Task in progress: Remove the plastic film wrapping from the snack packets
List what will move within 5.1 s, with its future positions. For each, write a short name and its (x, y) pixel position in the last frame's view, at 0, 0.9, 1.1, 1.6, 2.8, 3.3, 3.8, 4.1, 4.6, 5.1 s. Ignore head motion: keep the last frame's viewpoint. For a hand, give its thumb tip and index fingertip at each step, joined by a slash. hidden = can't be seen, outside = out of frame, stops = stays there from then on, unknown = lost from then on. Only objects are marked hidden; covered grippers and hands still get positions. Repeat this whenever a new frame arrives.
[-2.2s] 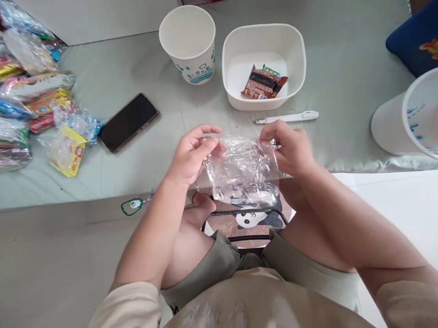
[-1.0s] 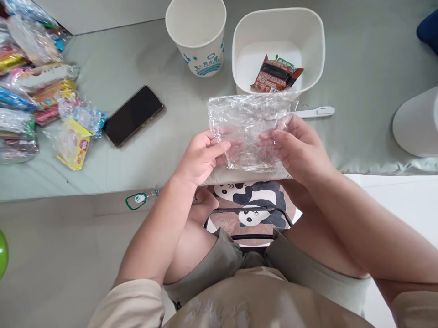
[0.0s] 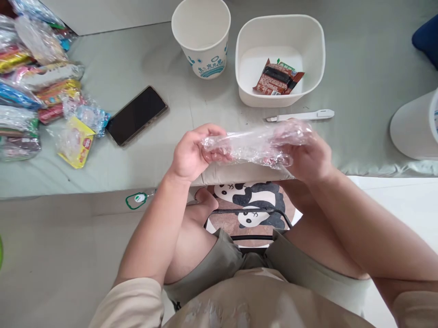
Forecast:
clear plastic film: (255, 146) (244, 156) (251, 147) (235, 151) (260, 85) (193, 35) hidden hidden hidden (205, 38)
yellow snack packet: (76, 142) (76, 142) (76, 142) (76, 142) (76, 142) (76, 142) (76, 142) (66, 156) (195, 122) (214, 117)
clear plastic film: (73, 140) (73, 140) (73, 140) (73, 140) (73, 140) (73, 140) (73, 140) (65, 155) (196, 121) (217, 116)
left hand: (217, 127)/(222, 140) (230, 146)/(230, 112) (238, 147)/(241, 132) (234, 149)/(236, 137) (229, 137)/(229, 134) (216, 138)/(216, 140) (179, 130)/(174, 148) (189, 143)/(168, 159) (205, 138)/(201, 123) (219, 121)/(204, 111)
right hand: (280, 124)/(270, 141) (246, 179)/(249, 179) (247, 166)/(250, 171) (252, 151)/(248, 150) (259, 95)/(262, 99) (206, 39)/(207, 37) (92, 116)/(75, 109) (84, 149)/(48, 144) unknown

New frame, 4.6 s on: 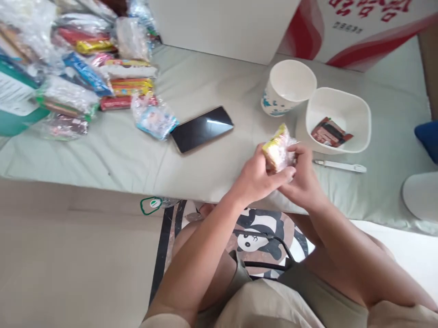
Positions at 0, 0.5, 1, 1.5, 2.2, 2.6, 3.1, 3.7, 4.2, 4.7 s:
yellow snack packet: (278, 150) (288, 150) (308, 161) (273, 142) (301, 177) (303, 169) (293, 166) (295, 179) (302, 201) (298, 182)
clear plastic film: (281, 150) (291, 149) (309, 163) (276, 141) (310, 177) (311, 155) (302, 156) (296, 190) (302, 201) (310, 180)
white utility knife: (340, 166) (339, 166) (325, 183) (302, 183) (343, 180) stops
left hand: (292, 168)/(281, 152) (302, 156)/(278, 141) (323, 170)/(299, 146) (284, 145)/(269, 127) (316, 194)/(303, 169) (317, 176)/(300, 162) (300, 152)/(295, 156) (313, 163)/(298, 172) (328, 192)/(308, 196) (320, 177)/(301, 173)

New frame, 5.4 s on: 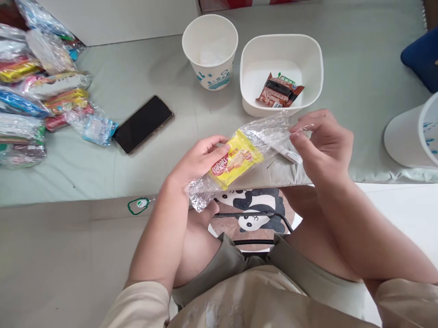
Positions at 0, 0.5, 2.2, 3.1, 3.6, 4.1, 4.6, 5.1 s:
yellow snack packet: (235, 159) (225, 133) (229, 147) (235, 135) (303, 102) (321, 61) (281, 72) (281, 72)
clear plastic film: (248, 150) (226, 118) (217, 145) (211, 146) (221, 153) (221, 149) (222, 153) (223, 152)
left hand: (237, 145)/(234, 147) (212, 122)/(214, 127) (171, 154)/(170, 150) (181, 133)/(184, 151) (183, 133)/(186, 151) (185, 134)/(188, 151) (184, 133)/(186, 150) (178, 126)/(184, 144)
right hand: (290, 133)/(289, 137) (307, 133)/(311, 109) (266, 165)/(263, 160) (236, 153)/(223, 128) (319, 108)/(297, 92) (354, 37)/(324, 43) (302, 92)/(296, 79) (276, 127)/(277, 129)

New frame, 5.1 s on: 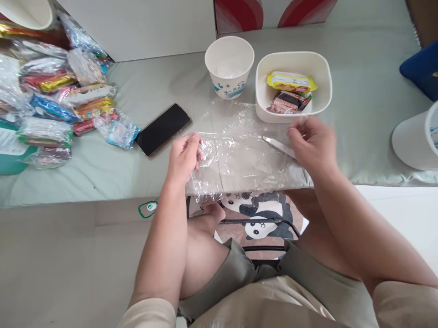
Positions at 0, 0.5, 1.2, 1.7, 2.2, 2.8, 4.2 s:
clear plastic film: (238, 153) (239, 142) (235, 141) (235, 140) (246, 152) (252, 162) (246, 169)
left hand: (199, 129)/(202, 145) (192, 114)/(196, 134) (166, 105)/(185, 135) (180, 127)/(182, 134) (230, 207)/(248, 187) (201, 199)/(207, 201) (205, 173)/(198, 177)
right hand: (290, 130)/(290, 132) (291, 124)/(295, 120) (289, 132)/(296, 117) (285, 144)/(287, 130) (297, 161)/(304, 143) (286, 192)/(290, 172) (291, 152)/(285, 158)

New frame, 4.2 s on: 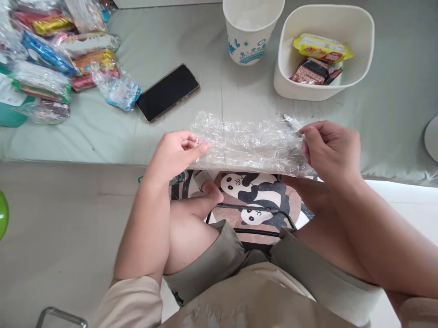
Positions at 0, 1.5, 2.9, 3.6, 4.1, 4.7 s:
clear plastic film: (252, 146) (253, 140) (269, 159) (295, 133) (295, 137) (267, 98)
left hand: (207, 145)/(199, 149) (246, 156)/(250, 136) (250, 203)/(268, 192) (262, 149)/(260, 158) (263, 113)/(255, 131) (252, 25)/(231, 69)
right hand: (304, 132)/(297, 139) (254, 174)/(252, 145) (268, 189)/(258, 191) (304, 159)/(307, 152) (317, 172)/(299, 168) (289, 59)/(287, 87)

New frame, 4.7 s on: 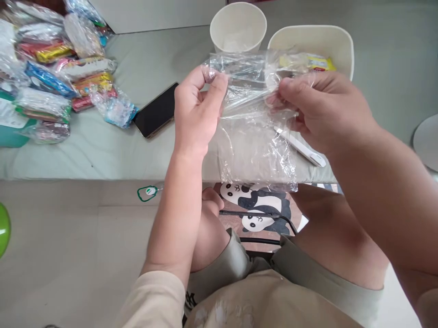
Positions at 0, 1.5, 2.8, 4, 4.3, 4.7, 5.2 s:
clear plastic film: (255, 117) (243, 113) (250, 139) (250, 141) (250, 145) (249, 142) (253, 134)
left hand: (233, 57)/(219, 91) (231, 137)/(230, 144) (243, 150)/(251, 133) (228, 145)/(228, 135) (226, 148)/(229, 135) (241, 157)/(247, 148) (251, 144)/(248, 134)
right hand: (271, 82)/(273, 105) (259, 132)/(257, 141) (248, 166)/(246, 142) (274, 141)/(280, 115) (272, 137)/(276, 114) (255, 159)/(249, 143) (256, 146)/(256, 150)

